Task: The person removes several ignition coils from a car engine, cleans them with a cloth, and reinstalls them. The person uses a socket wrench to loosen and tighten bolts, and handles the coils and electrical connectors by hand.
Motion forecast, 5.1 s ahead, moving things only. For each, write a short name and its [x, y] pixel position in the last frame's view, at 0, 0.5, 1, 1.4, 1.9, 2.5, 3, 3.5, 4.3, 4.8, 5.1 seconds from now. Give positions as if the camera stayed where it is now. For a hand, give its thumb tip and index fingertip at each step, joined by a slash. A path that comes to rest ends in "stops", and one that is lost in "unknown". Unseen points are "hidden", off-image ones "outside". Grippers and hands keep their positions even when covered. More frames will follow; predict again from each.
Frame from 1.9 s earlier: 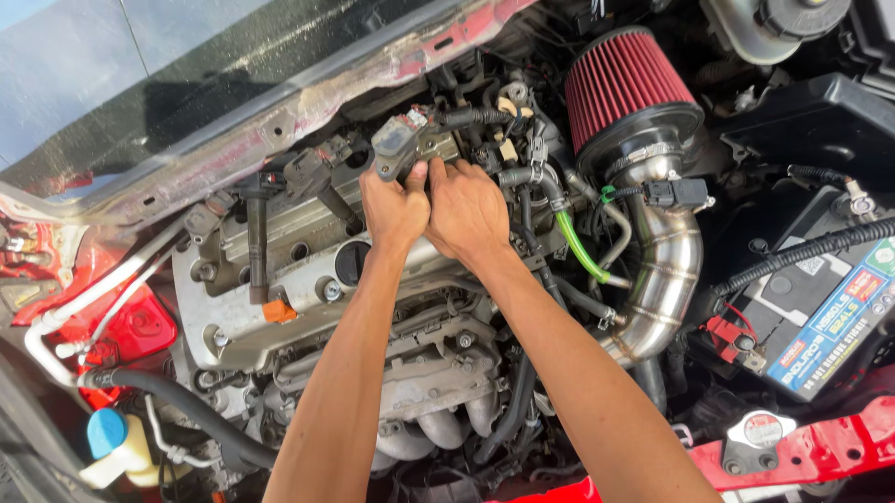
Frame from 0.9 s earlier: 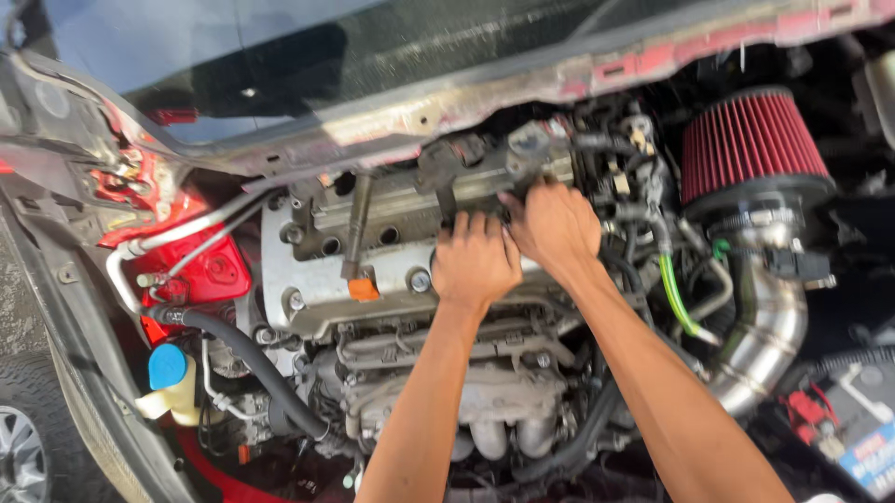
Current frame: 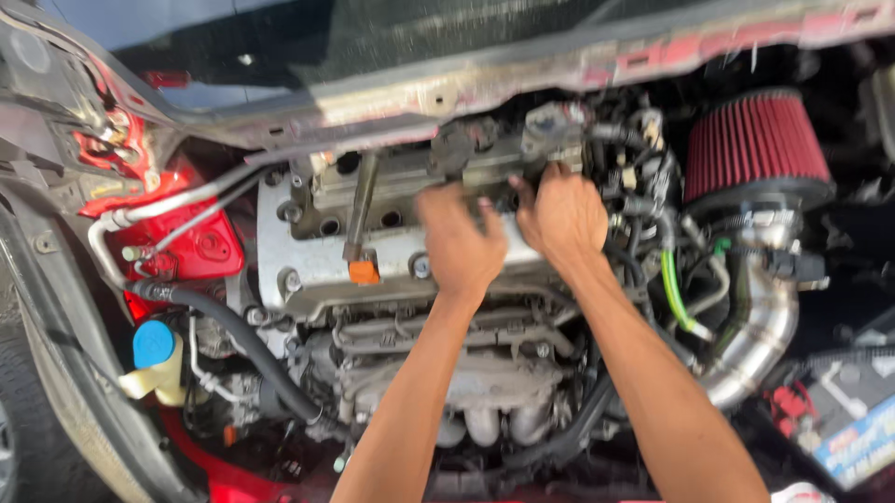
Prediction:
black ignition coil: [452, 156] [465, 159] [454, 173] [450, 183] [438, 196] [426, 210] [425, 235] [428, 232] [419, 213] [396, 204] [395, 217]
grey-headed ignition coil: [545, 145] [554, 139] [542, 148] [543, 143] [541, 143] [542, 138] [545, 138] [562, 141] [580, 163] [571, 147] [568, 156]
left hand: [482, 202]/[462, 185] [477, 194]/[466, 188] [461, 202]/[457, 193] [447, 205]/[444, 165] [426, 212]/[436, 173] [426, 221]/[435, 194] [451, 223]/[436, 199] [446, 215]/[424, 200] [445, 226]/[428, 222] [446, 212]/[429, 205] [443, 215]/[427, 209]
right hand: [512, 177]/[547, 182] [524, 174]/[558, 179] [520, 180]/[553, 183] [514, 177]/[548, 184] [512, 175]/[544, 181] [513, 174]/[547, 181] [514, 172]/[552, 183] [523, 176]/[560, 188] [537, 192]/[565, 204] [534, 184]/[559, 192] [536, 193]/[558, 196]

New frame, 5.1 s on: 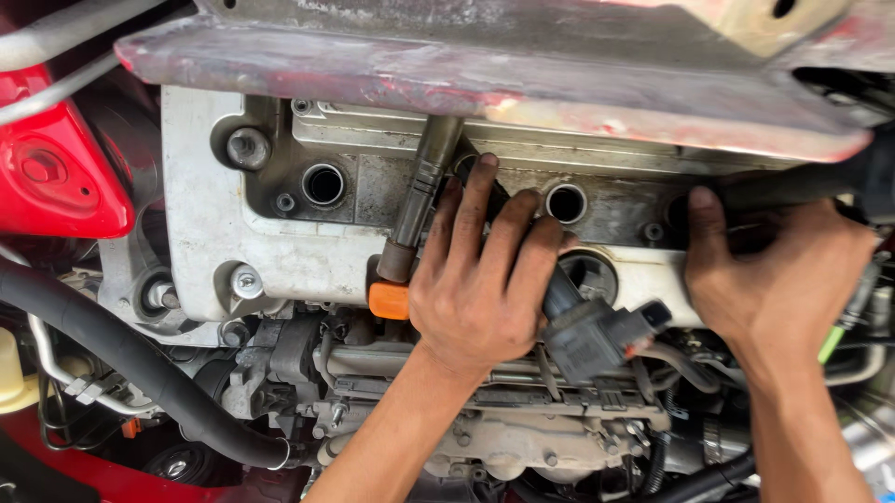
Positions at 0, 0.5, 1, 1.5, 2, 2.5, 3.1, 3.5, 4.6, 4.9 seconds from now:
black ignition coil: [573, 321] [552, 281] [545, 273] [542, 267] [543, 263] outside outside outside outside outside
grey-headed ignition coil: [839, 179] [803, 160] [807, 151] [801, 146] [790, 134] [798, 120] [829, 290] stops
left hand: [578, 236]/[545, 211] [558, 227]/[534, 203] [549, 216]/[526, 196] [546, 214]/[521, 193] [546, 213]/[521, 193] outside outside outside outside outside
right hand: [700, 197]/[729, 210] [695, 188]/[720, 195] [693, 186]/[712, 193] [695, 182]/[709, 194] [691, 176]/[715, 189] [691, 166]/[736, 176] outside outside outside outside

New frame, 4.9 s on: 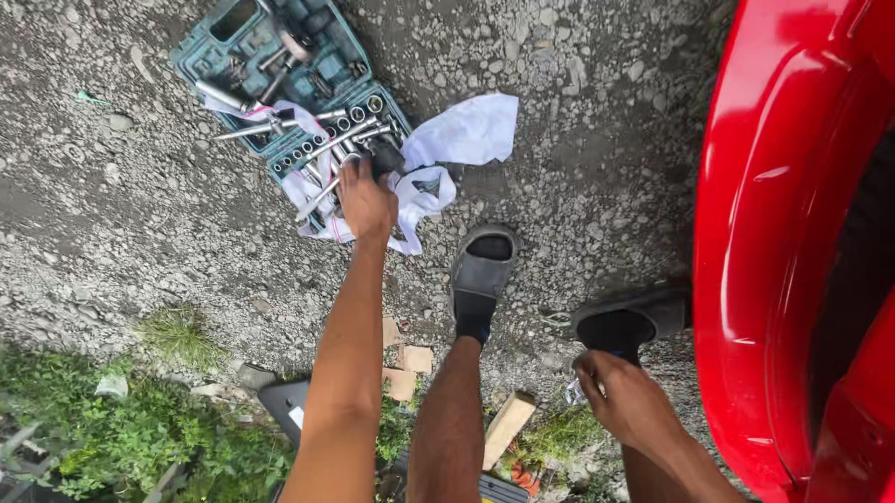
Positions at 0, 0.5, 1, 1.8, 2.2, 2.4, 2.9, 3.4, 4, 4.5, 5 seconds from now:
left hand: [387, 162]/[362, 129] [483, 299]/[478, 262] unknown
right hand: [578, 370]/[582, 366] outside/[675, 478] outside unknown

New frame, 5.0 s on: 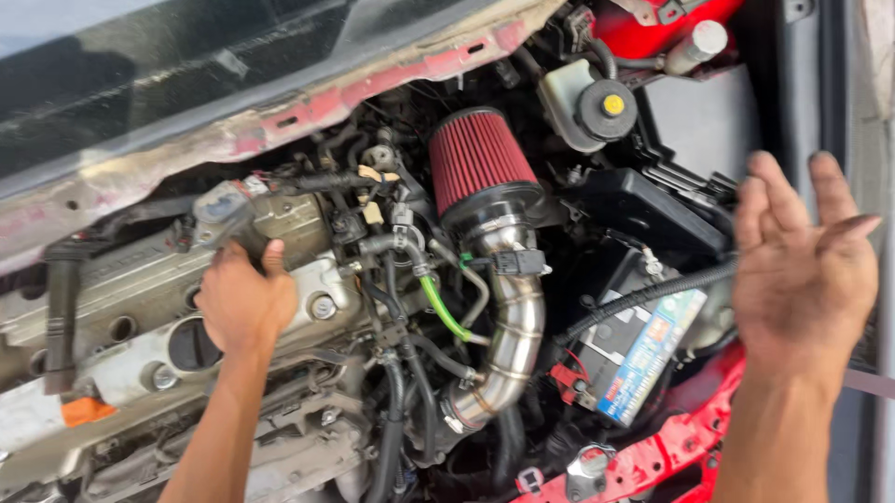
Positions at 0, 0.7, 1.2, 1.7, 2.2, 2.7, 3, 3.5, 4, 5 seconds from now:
grey-headed ignition coil: [235, 224] [240, 227] [246, 224] [256, 224] [247, 219] [238, 218] [234, 219] [221, 217] [208, 227] [286, 379]
left hand: [279, 242]/[247, 262] [278, 246]/[256, 265] [280, 247]/[263, 262] [287, 244]/[269, 254] [284, 242]/[270, 253] [279, 240]/[267, 253] [279, 238]/[267, 250] [268, 242]/[256, 238] [255, 252]/[245, 227] [345, 366]/[345, 337]
right hand: [863, 202]/[812, 170] [280, 209]/[263, 165] [294, 198]/[274, 166] [286, 190]/[291, 173] [293, 194]/[281, 164] [281, 197]/[272, 171] [277, 196]/[271, 168] [277, 200]/[274, 177] [287, 200]/[277, 171] [596, 361]/[614, 361]

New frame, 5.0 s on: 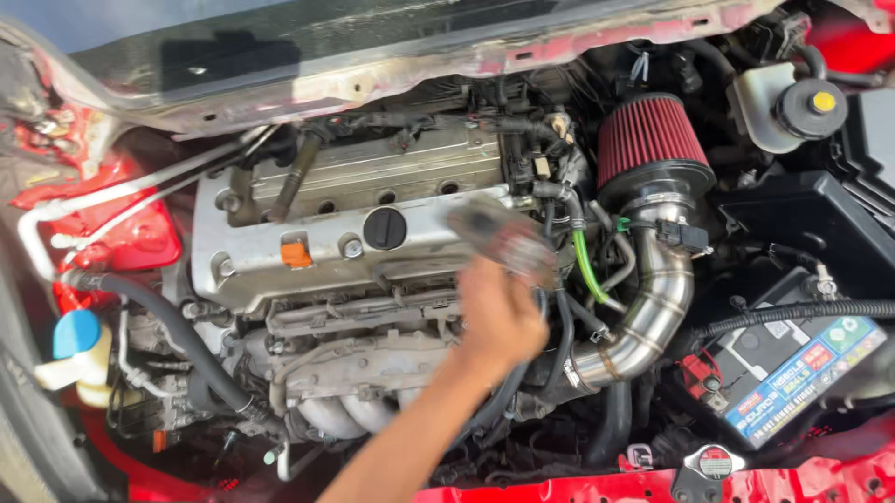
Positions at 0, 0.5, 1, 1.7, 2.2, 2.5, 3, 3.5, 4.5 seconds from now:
grey-headed ignition coil: [496, 240] [629, 346] [474, 213] [464, 209] [395, 184] [395, 186] [393, 195] stops
black ignition coil: [299, 168] [299, 168] [296, 154] [316, 168] [327, 178] stops
grey-headed ignition coil: [240, 180] [240, 180] [240, 180] [240, 180] [240, 180] [259, 174] [286, 166] [309, 159] [277, 156]
left hand: [523, 264]/[531, 238] [615, 408]/[613, 373] [325, 199]/[298, 179] [345, 202]/[336, 208] [402, 243]/[366, 216] [294, 162]/[285, 149] [330, 142]/[331, 137] [316, 154]/[319, 143] [288, 159]/[263, 129]
right hand: [763, 340]/[784, 347] [622, 380]/[613, 360] [451, 226]/[478, 246] [441, 213]/[443, 222] [371, 206]/[414, 215] [369, 211]/[401, 217] [363, 216]/[396, 226] stops

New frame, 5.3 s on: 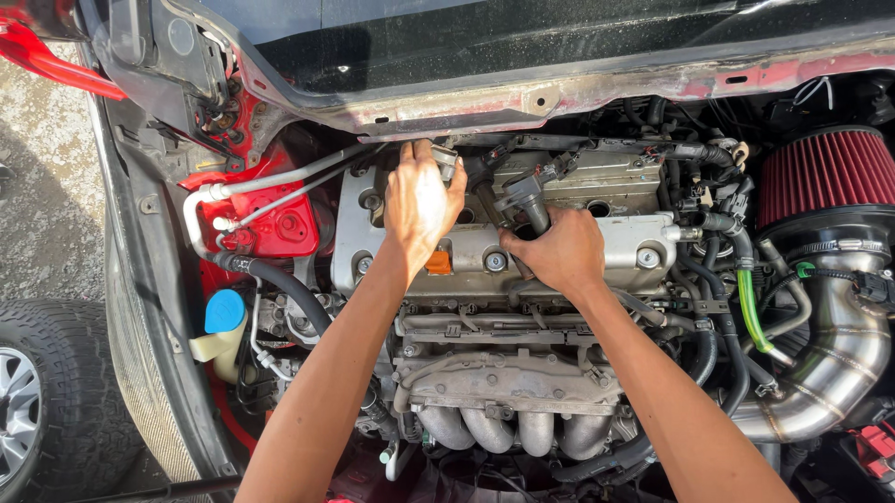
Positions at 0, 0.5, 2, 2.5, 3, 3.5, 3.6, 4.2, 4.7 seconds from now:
grey-headed ignition coil: [534, 208] [532, 206] outside outside outside outside outside [553, 415] [551, 400]
grey-headed ignition coil: [445, 165] [427, 206] stops
left hand: [459, 162]/[431, 151] [426, 167]/[403, 169] outside outside outside outside outside [544, 369]/[527, 350] [557, 387]/[533, 369]
right hand: [503, 235]/[530, 247] [502, 239]/[529, 240] outside outside outside outside outside [687, 243]/[707, 214] [666, 165]/[674, 155]

